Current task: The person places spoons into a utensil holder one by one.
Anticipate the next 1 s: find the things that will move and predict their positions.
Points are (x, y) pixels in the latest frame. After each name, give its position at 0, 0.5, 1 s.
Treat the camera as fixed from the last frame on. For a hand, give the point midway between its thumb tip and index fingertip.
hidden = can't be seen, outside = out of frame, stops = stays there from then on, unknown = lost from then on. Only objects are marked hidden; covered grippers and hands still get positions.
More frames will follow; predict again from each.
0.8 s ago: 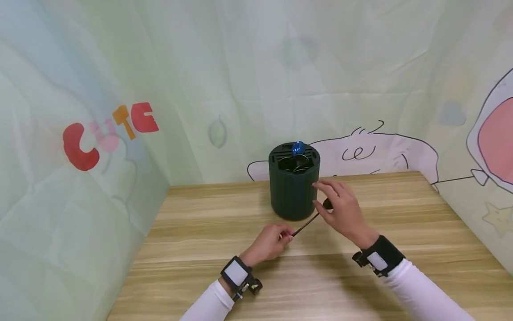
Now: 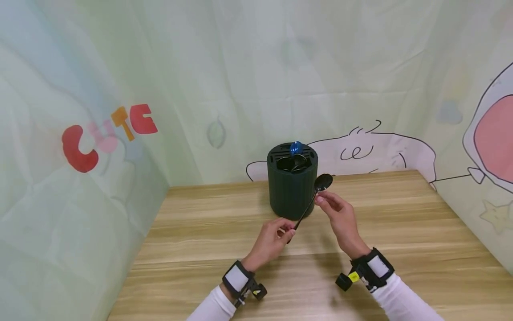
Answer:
left hand: (286, 229) (289, 234) (295, 214)
right hand: (309, 195) (303, 201) (298, 198)

